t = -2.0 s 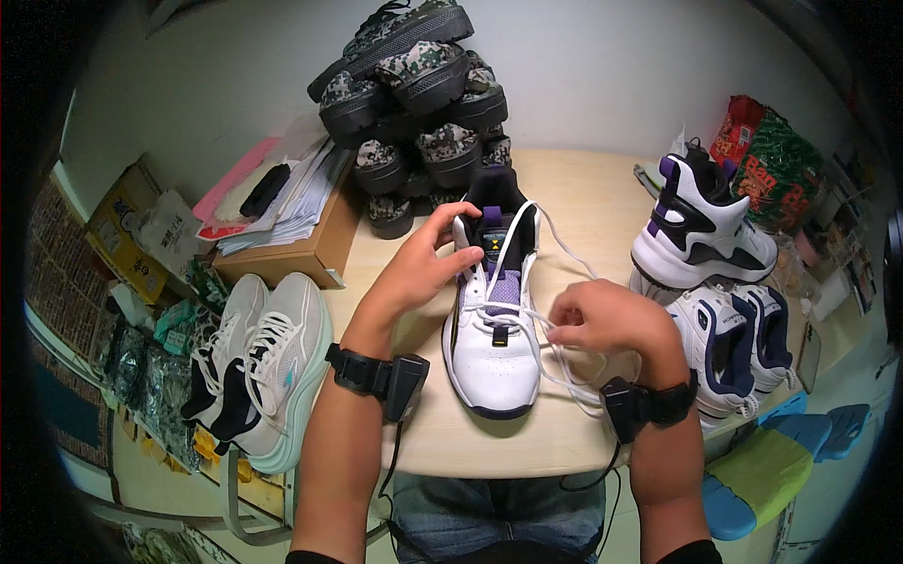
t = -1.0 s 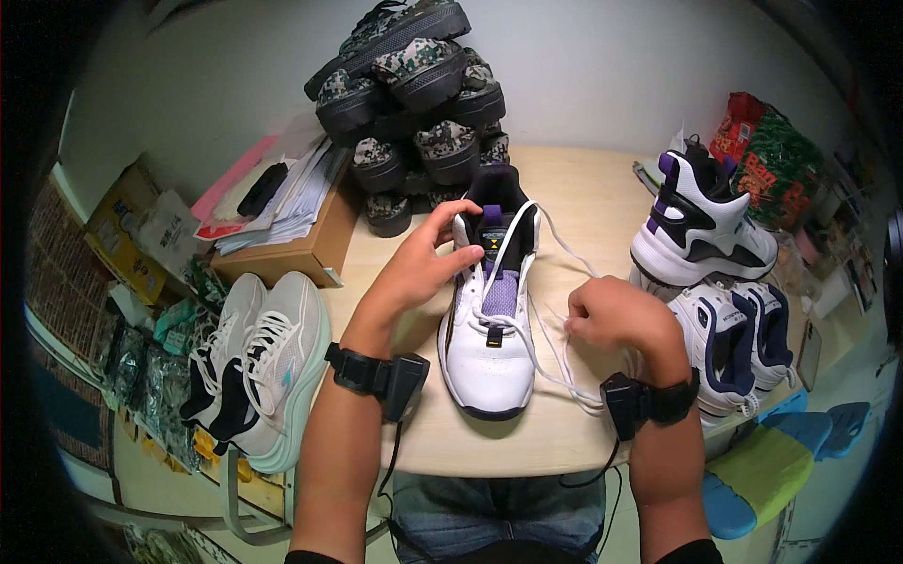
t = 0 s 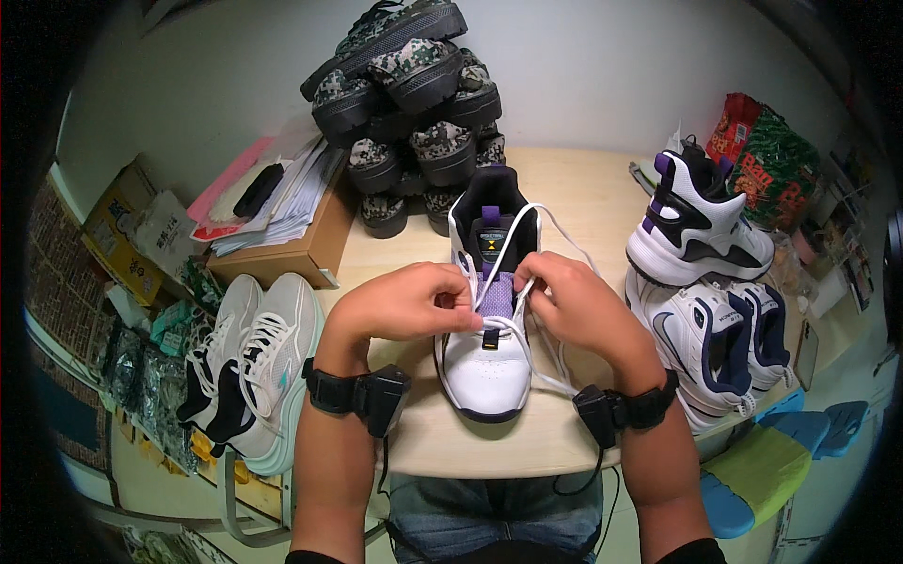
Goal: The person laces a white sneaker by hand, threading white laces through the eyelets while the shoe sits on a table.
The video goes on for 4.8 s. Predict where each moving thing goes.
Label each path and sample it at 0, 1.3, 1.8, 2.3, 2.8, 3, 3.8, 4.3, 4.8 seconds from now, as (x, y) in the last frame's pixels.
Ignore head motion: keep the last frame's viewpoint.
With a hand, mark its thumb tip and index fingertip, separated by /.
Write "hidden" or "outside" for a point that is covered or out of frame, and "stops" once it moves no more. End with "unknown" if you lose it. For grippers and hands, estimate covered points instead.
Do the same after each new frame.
left hand: (475, 321)/(459, 318) (468, 313)/(452, 313) (469, 309)/(454, 309) (464, 308)/(452, 306) (447, 315)/(438, 308) (463, 313)/(450, 311) (470, 318)/(456, 312) (432, 317)/(424, 310) (425, 309)/(414, 307)
right hand: (538, 288)/(526, 280) (519, 285)/(526, 276) (525, 285)/(526, 272) (528, 284)/(528, 270) stops

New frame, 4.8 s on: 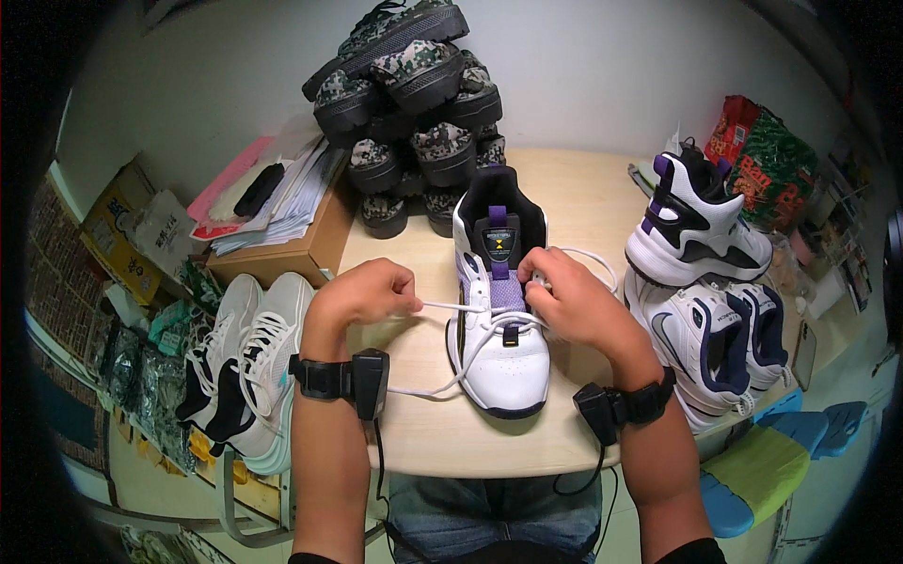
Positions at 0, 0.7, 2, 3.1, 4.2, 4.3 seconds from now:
white shoelace: (494, 313) (495, 317) (498, 318) (501, 313) (503, 287) (502, 286)
left hand: (425, 309)/(414, 306) (463, 312)/(445, 320) (464, 309)/(454, 315) (466, 315)/(458, 309) (448, 172)/(448, 165) (446, 175)/(445, 166)
right hand: (532, 286)/(528, 274) (530, 286)/(528, 273) (525, 286)/(528, 274) (537, 294)/(552, 300) (521, 179)/(533, 174) (523, 174)/(535, 167)

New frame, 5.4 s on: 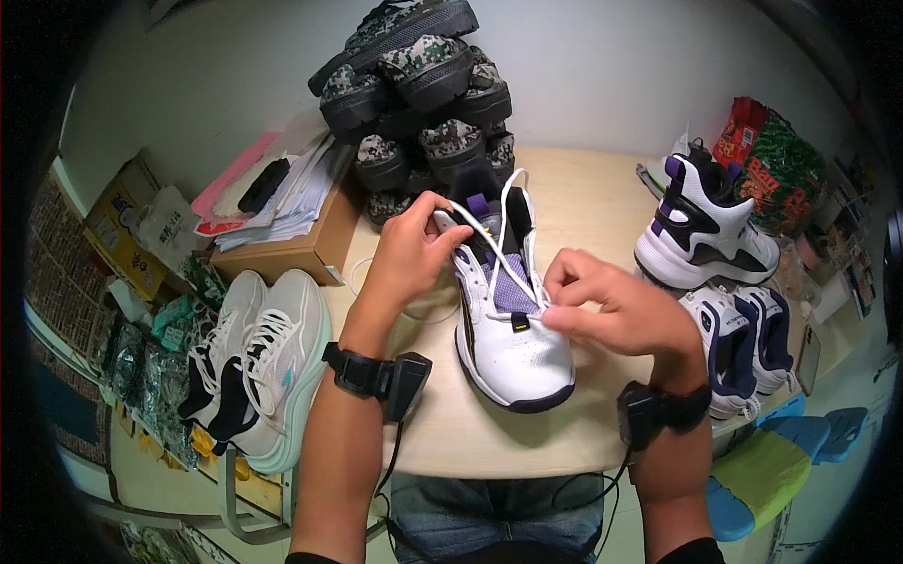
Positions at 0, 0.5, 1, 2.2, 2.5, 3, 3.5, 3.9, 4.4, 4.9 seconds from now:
white sneaker with purple tongue: (508, 299) (505, 312) (508, 313) (503, 311) (494, 315) (507, 314) (503, 310) stops
white shoelace: (516, 283) (519, 302) (523, 304) (519, 308) (513, 315) (526, 309) (524, 311) stops
left hand: (468, 230)/(452, 214) (437, 299)/(429, 287) (473, 258)/(464, 219) (478, 248)/(466, 226) (483, 251)/(473, 226) (484, 248)/(470, 227) (480, 243)/(465, 222) (484, 245)/(472, 221) stops
right hand: (547, 322)/(565, 326) (536, 341)/(556, 338) (553, 327)/(560, 328) (560, 337)/(569, 332) (545, 337)/(550, 329) (565, 346)/(568, 339) (553, 335)/(561, 330) (550, 346)/(560, 337) (552, 342)/(556, 334) (556, 335)/(566, 335)

